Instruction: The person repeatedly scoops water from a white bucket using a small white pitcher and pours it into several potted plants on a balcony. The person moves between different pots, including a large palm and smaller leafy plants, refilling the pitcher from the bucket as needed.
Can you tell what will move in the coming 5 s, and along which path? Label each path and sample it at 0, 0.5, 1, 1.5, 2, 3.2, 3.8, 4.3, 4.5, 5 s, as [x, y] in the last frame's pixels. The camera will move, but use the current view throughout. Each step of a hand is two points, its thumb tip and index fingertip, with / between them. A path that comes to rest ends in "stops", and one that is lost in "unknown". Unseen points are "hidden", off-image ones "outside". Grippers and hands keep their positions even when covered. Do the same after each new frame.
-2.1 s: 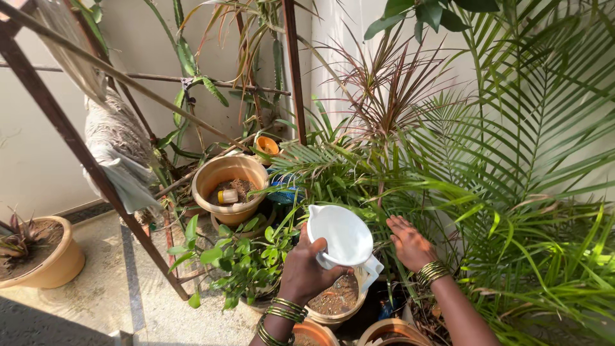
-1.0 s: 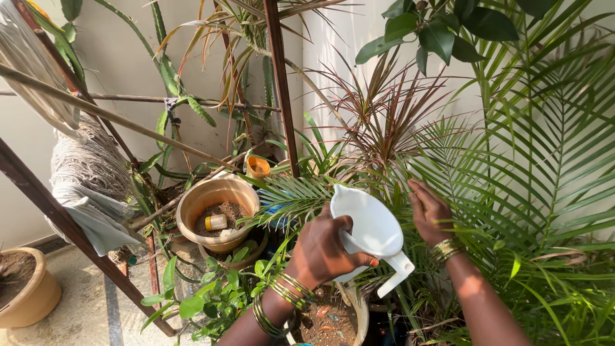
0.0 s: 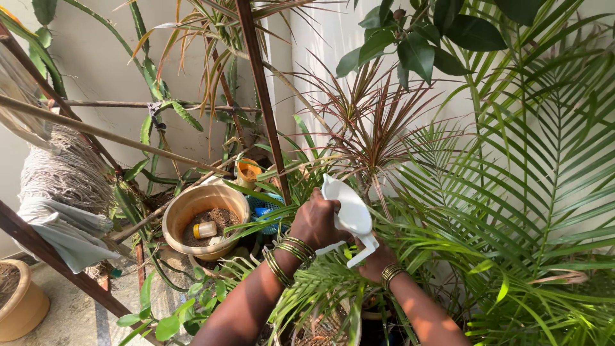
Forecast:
small white pitcher with pink flowers: [341, 214] [347, 232] [347, 226] [352, 222] [345, 215] [342, 196] [346, 193] [351, 192] stops
left hand: [351, 235]/[340, 208] [356, 260]/[348, 236] [357, 251]/[351, 227] [363, 246]/[355, 218] [353, 237]/[346, 204] [349, 205]/[356, 187] [349, 205]/[357, 192] [352, 202]/[360, 199] [354, 201]/[362, 199] [354, 202]/[365, 199]
right hand: [360, 268]/[359, 235] [358, 281]/[365, 240] [359, 275]/[367, 237] [363, 266]/[367, 245] [359, 256]/[364, 224] [365, 247]/[374, 220] [374, 243]/[378, 224] [371, 251]/[378, 246] stops

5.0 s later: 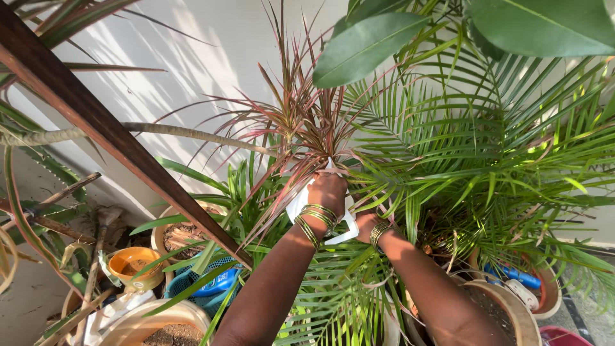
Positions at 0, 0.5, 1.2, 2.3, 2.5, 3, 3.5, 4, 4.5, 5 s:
small white pitcher with pink flowers: [319, 197] [320, 196] [320, 195] [311, 204] [299, 219] [258, 257] [253, 262] [253, 258] [254, 251] [261, 247]
left hand: [334, 205]/[338, 195] [335, 202]/[340, 192] [338, 199]/[340, 187] [324, 212]/[326, 200] [309, 225]/[311, 217] [274, 282]/[255, 262] [276, 281]/[250, 260] [284, 268]/[258, 253] [284, 256]/[267, 236] [285, 249]/[271, 223]
right hand: [353, 231]/[353, 219] [350, 230]/[353, 225] [351, 228]/[349, 209] [344, 233]/[344, 217] [333, 237]/[329, 220] [300, 268]/[278, 245] [300, 272]/[283, 241] [303, 264]/[289, 232] [306, 254]/[287, 230] [306, 254]/[297, 238]

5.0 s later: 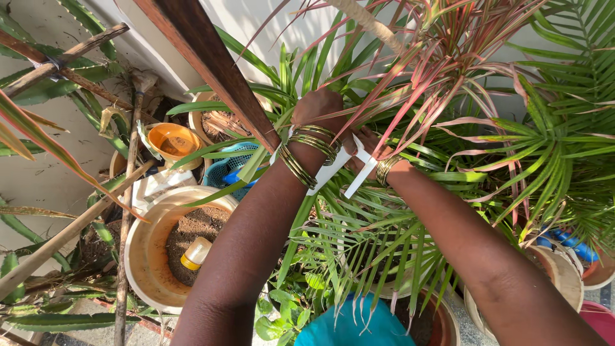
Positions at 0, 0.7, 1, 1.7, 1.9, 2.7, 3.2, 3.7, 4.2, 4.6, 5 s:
small white pitcher with pink flowers: [317, 149] [322, 148] [323, 147] [322, 144] [317, 146] [319, 132] [319, 112] [320, 106] [318, 95] [310, 92] [308, 76]
left hand: [347, 156]/[332, 123] [346, 149]/[334, 118] [347, 149]/[335, 117] [342, 150]/[329, 116] [342, 152]/[325, 119] [339, 142]/[331, 100] [338, 116]/[328, 79] [343, 67]/[338, 42] [354, 97]/[317, 52] [345, 86]/[305, 15] [321, 124]/[254, 49]
right hand: [352, 164]/[344, 145] [347, 159]/[339, 143] [349, 158]/[342, 141] [353, 147]/[341, 122] [369, 116]/[355, 102] [341, 100]/[335, 102] [356, 73]/[356, 65] [362, 74]/[359, 70] [369, 50]/[358, 54] [348, 65]/[332, 48] [353, 49]/[353, 46]

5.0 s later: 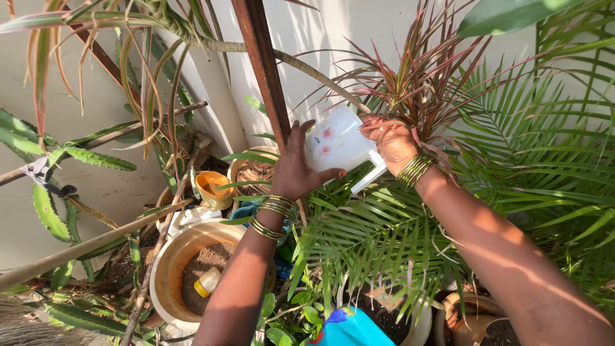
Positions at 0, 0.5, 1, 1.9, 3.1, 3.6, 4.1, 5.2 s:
small white pitcher with pink flowers: [338, 143] [335, 137] [334, 137] [334, 135] [334, 132] [334, 132] [336, 130] [339, 127]
left hand: [342, 175]/[307, 121] [333, 181]/[301, 126] [329, 178]/[314, 125] [325, 175]/[319, 122] [325, 173]/[320, 118] [324, 170]/[321, 116] [324, 170]/[324, 114] [330, 170]/[326, 110]
right hand: [372, 132]/[372, 130] [368, 121]/[362, 113] [364, 119]/[353, 106] [362, 121]/[352, 106] [360, 121]/[351, 103] [359, 121]/[351, 104] [360, 121]/[352, 103] [365, 114]/[360, 94]

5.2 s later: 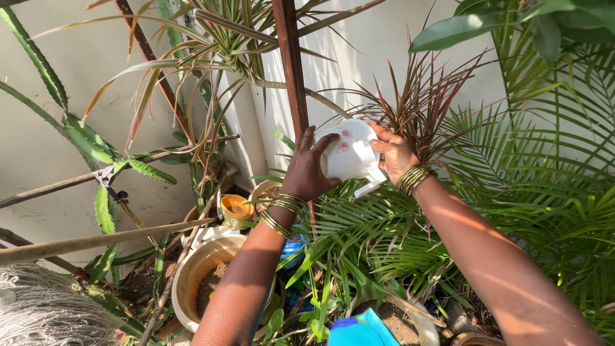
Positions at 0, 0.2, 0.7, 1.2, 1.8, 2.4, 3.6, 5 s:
small white pitcher with pink flowers: [348, 151] [352, 151] [391, 171] [450, 206] [493, 206] [601, 241] outside hidden
left hand: [338, 184]/[337, 134] [342, 186]/[342, 136] [382, 216]/[381, 162] [445, 258]/[444, 199] [479, 255]/[481, 196] [587, 296]/[612, 235] outside unknown
right hand: [372, 143]/[368, 127] [376, 142]/[374, 126] [414, 159]/[406, 139] [474, 190]/[458, 168] [529, 194]/[515, 167] outside outside unknown

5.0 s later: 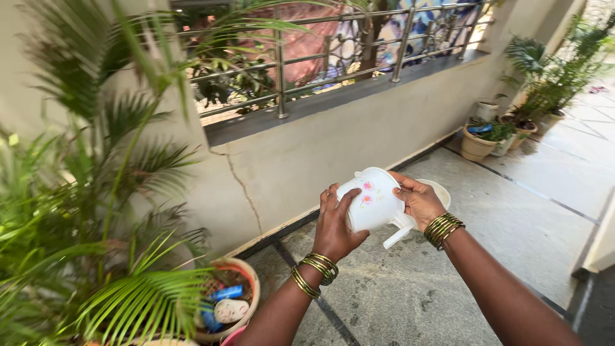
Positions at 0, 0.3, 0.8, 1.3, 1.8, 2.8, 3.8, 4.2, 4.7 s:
small white pitcher with pink flowers: [371, 199] [409, 183] [447, 156] [467, 142] [470, 130] [445, 144] [429, 192] [423, 205] [422, 212]
left hand: [366, 235]/[359, 191] [406, 212]/[401, 172] [444, 179]/[442, 144] [468, 161]/[464, 130] [467, 145]/[464, 119] [441, 154]/[438, 134] [422, 196]/[425, 183] [414, 209]/[419, 199] [418, 213]/[419, 209]
right hand: [394, 190]/[389, 176] [430, 177]/[425, 165] [465, 154]/[460, 144] [484, 139]/[479, 131] [485, 127]/[479, 122] [455, 146]/[453, 141] [440, 197]/[439, 195] [434, 208]/[433, 205] [431, 217]/[431, 214]

